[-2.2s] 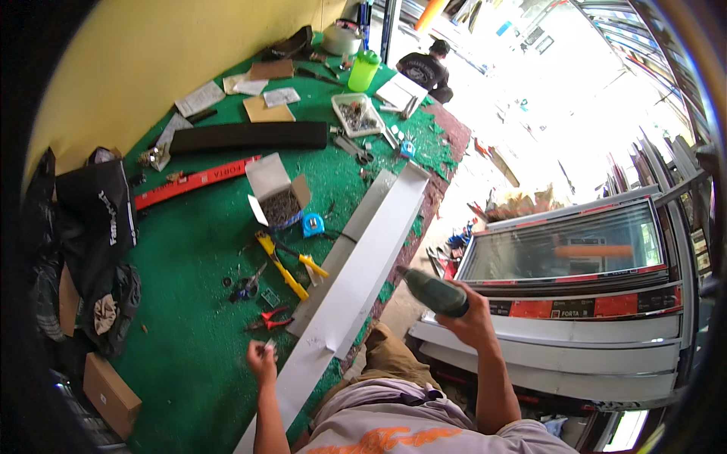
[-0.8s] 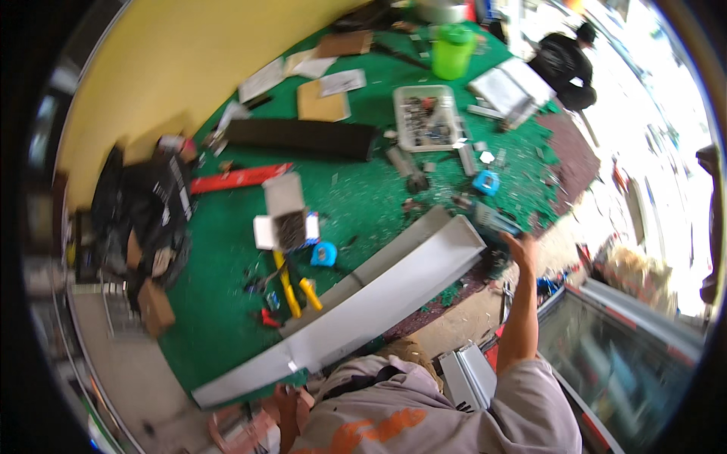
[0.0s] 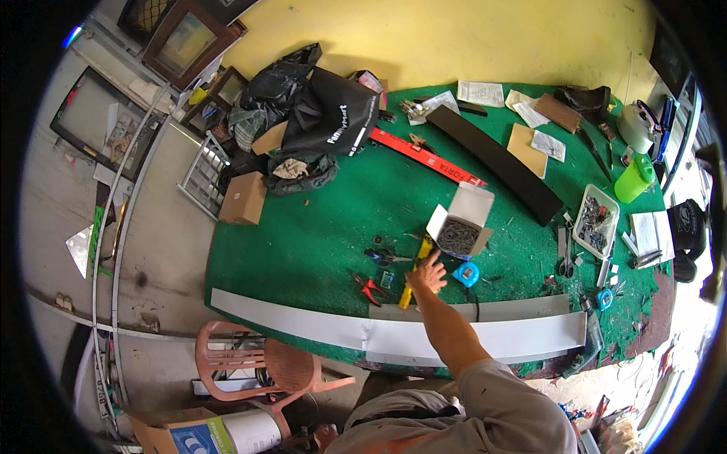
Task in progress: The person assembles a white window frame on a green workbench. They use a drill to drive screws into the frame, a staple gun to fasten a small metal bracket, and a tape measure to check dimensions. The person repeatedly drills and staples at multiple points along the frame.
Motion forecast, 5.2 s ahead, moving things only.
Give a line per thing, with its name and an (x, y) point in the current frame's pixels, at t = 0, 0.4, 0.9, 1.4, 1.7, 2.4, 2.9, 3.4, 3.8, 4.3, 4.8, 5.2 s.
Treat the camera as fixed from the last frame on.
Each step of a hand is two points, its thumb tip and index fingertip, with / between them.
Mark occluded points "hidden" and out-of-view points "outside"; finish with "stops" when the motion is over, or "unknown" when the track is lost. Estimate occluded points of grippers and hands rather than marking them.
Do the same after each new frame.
yellow hand rivet gun: (418, 268) (425, 287) (384, 389) (388, 433) (382, 420) (376, 359) (377, 351) (374, 350) (376, 345) (377, 350) stops
left hand: (331, 415)/(331, 419) (307, 379)/(305, 378) (320, 356)/(323, 356) (358, 324)/(357, 326) (367, 321)/(367, 317) (380, 321)/(382, 320) (379, 319)/(386, 319) (380, 320)/(387, 321) (383, 320)/(387, 319) stops
right hand: (408, 273)/(441, 251) (419, 284)/(429, 274) (395, 385)/(390, 369) (396, 434)/(400, 425) (392, 422)/(395, 411) (363, 372)/(380, 361) (366, 366)/(380, 353) (364, 365)/(377, 353) (361, 359)/(377, 355) (358, 363)/(383, 365) (360, 360)/(374, 363) (362, 360)/(375, 366)

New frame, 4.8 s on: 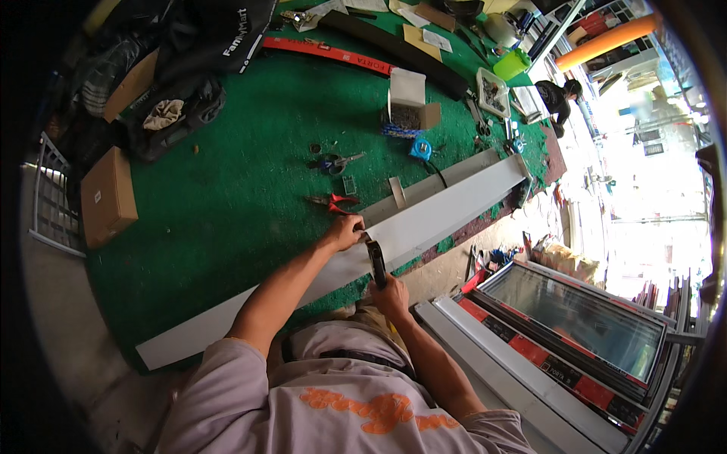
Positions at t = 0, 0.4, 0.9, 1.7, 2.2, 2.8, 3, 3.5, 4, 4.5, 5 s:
yellow hand rivet gun: (377, 266) (379, 267) (378, 266) (378, 267) (404, 261) (446, 250) (454, 233) (461, 209) (459, 207) (475, 209) (473, 214)
left hand: (361, 233)/(360, 229) (363, 233)/(361, 228) (363, 232)/(360, 227) (362, 234)/(359, 230) (363, 230)/(352, 233) (363, 243)/(353, 241) (357, 247)/(350, 245) (355, 249)/(349, 247) (359, 247)/(350, 247) (359, 258)/(343, 237) (356, 258)/(351, 256)
right hand: (370, 285)/(382, 280) (372, 284)/(385, 282) (375, 287)/(388, 281) (367, 286)/(382, 288) (390, 275)/(400, 283) (435, 254)/(437, 264) (444, 238)/(447, 249) (452, 210)/(456, 222) (450, 211)/(455, 222) (466, 207)/(466, 222) (465, 214)/(466, 226)

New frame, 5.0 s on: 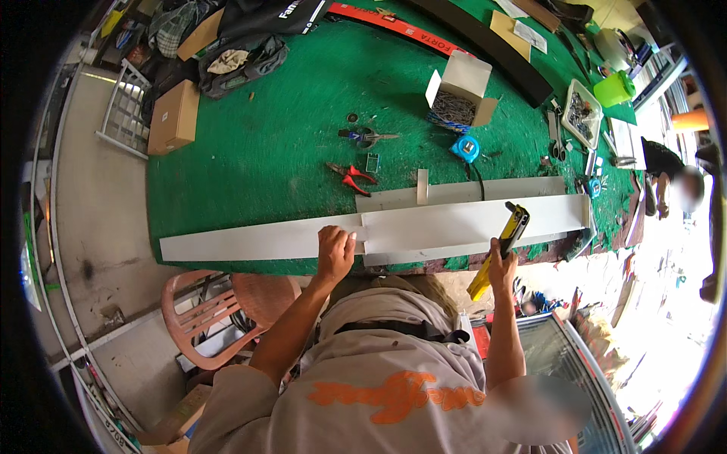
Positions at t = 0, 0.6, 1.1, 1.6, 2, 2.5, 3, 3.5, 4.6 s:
yellow hand rivet gun: (503, 244) (547, 293) (466, 336) (480, 318) (472, 322) (474, 291) (450, 221) (443, 213) (430, 154)
left hand: (351, 236)/(348, 233) (459, 111)/(458, 105) (443, 116)/(446, 99) (452, 101)/(447, 101) (451, 95)/(440, 101) (451, 116)/(450, 124) (405, 138)/(409, 149) (422, 163)/(427, 162) (340, 260)/(335, 259)
right hand: (493, 239)/(492, 254) (547, 281)/(543, 284) (463, 334)/(461, 341) (478, 315)/(477, 319) (469, 319)/(469, 326) (479, 299)/(479, 301) (472, 240)/(460, 249) (480, 221)/(452, 231) (459, 162)/(466, 145)

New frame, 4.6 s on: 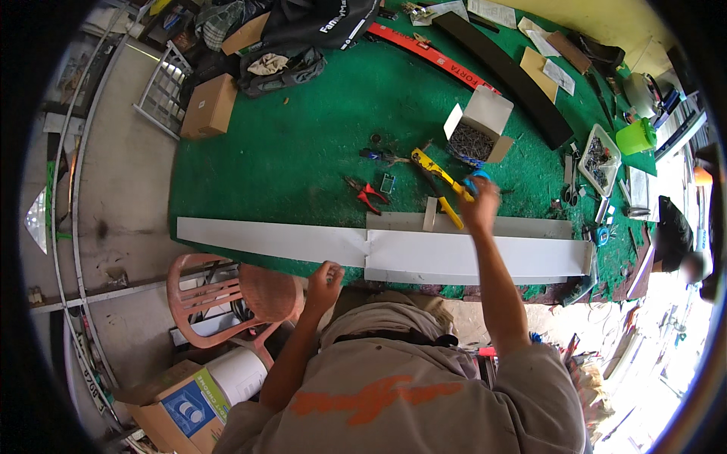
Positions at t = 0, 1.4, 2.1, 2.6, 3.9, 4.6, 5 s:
dark green electric drill: (580, 288) (653, 329) (389, 285) (402, 298) (347, 260) (333, 241) (334, 240)
long white metal frame profile: (382, 251) (380, 252) (387, 253) (389, 256) (385, 258) (383, 270) (381, 271)
left hand: (342, 270)/(338, 267) (345, 261)/(357, 226) (358, 257)/(379, 230) (380, 246)/(373, 235) (361, 255)/(384, 232) stops
right hand: (471, 194)/(479, 179) (633, 343)/(635, 321) (392, 315)/(420, 286) (390, 324)/(420, 303) (359, 294)/(384, 260) (340, 284)/(370, 249) (340, 285)/(369, 251)

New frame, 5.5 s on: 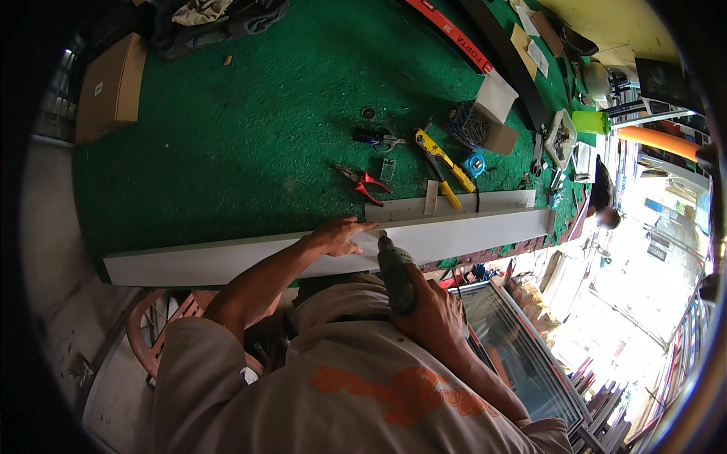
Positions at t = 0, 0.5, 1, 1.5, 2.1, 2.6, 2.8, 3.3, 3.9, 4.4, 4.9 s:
dark green electric drill: (395, 276) (395, 275) (393, 276) (387, 282) (386, 281) (386, 275) (387, 276) (465, 292) (553, 269) (536, 231) (534, 243)
long white metal frame profile: (363, 250) (364, 249) (364, 247) (347, 250) (346, 253) (356, 254) (357, 254) (360, 233) (348, 215) stops
left hand: (360, 253)/(375, 224) (360, 253)/(375, 224) (360, 253)/(375, 223) (353, 248)/(366, 224) (353, 248)/(368, 224) (357, 253)/(372, 230) (358, 249)/(372, 225) (351, 241)/(366, 220) (294, 214)/(285, 223) (278, 272)/(272, 265) (320, 276)/(313, 266)
right hand: (397, 309)/(413, 266) (395, 307)/(409, 266) (393, 306)/(408, 265) (381, 317)/(394, 274) (380, 318)/(395, 273) (384, 311)/(394, 263) (385, 311)/(395, 262) (460, 325)/(480, 284) (554, 276)/(548, 264) (540, 233)/(529, 228) (487, 199)/(494, 189)

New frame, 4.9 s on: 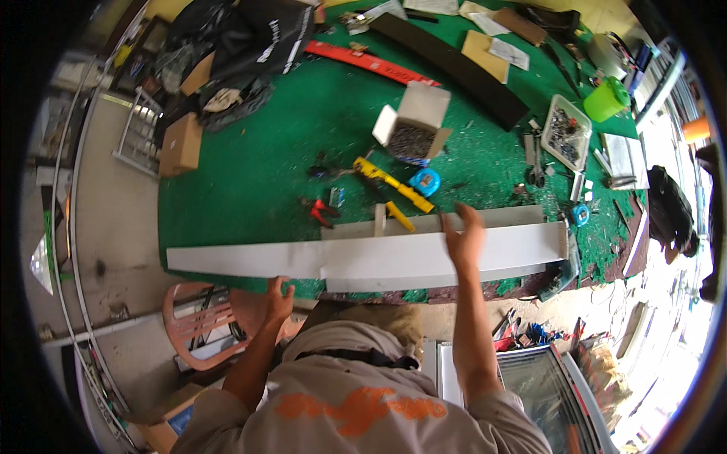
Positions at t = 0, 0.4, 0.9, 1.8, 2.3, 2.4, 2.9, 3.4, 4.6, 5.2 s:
yellow hand rivet gun: (391, 190) (395, 182) (348, 259) (384, 315) (381, 312) (380, 313) (373, 309) (316, 293) (321, 265) (320, 265)
long white metal frame profile: (361, 258) (361, 258) (367, 255) (351, 268) (350, 268) (350, 268) (354, 267) (361, 259) (371, 255) (370, 254)
left hand: (293, 288)/(287, 278) (301, 287)/(288, 256) (298, 278)/(297, 242) (329, 258)/(318, 253) (329, 253)/(321, 252) (329, 253)/(321, 251) (331, 253)/(323, 251) (317, 255)/(327, 236) (323, 260)/(337, 236) (326, 260)/(340, 237)
right hand: (454, 219)/(465, 207) (392, 201)/(408, 174) (354, 283)/(362, 270) (367, 328)/(383, 320) (365, 325)/(382, 317) (364, 326)/(381, 318) (359, 324)/(375, 315) (310, 311)/(330, 299) (312, 279)/(328, 289) (312, 276)/(333, 288)

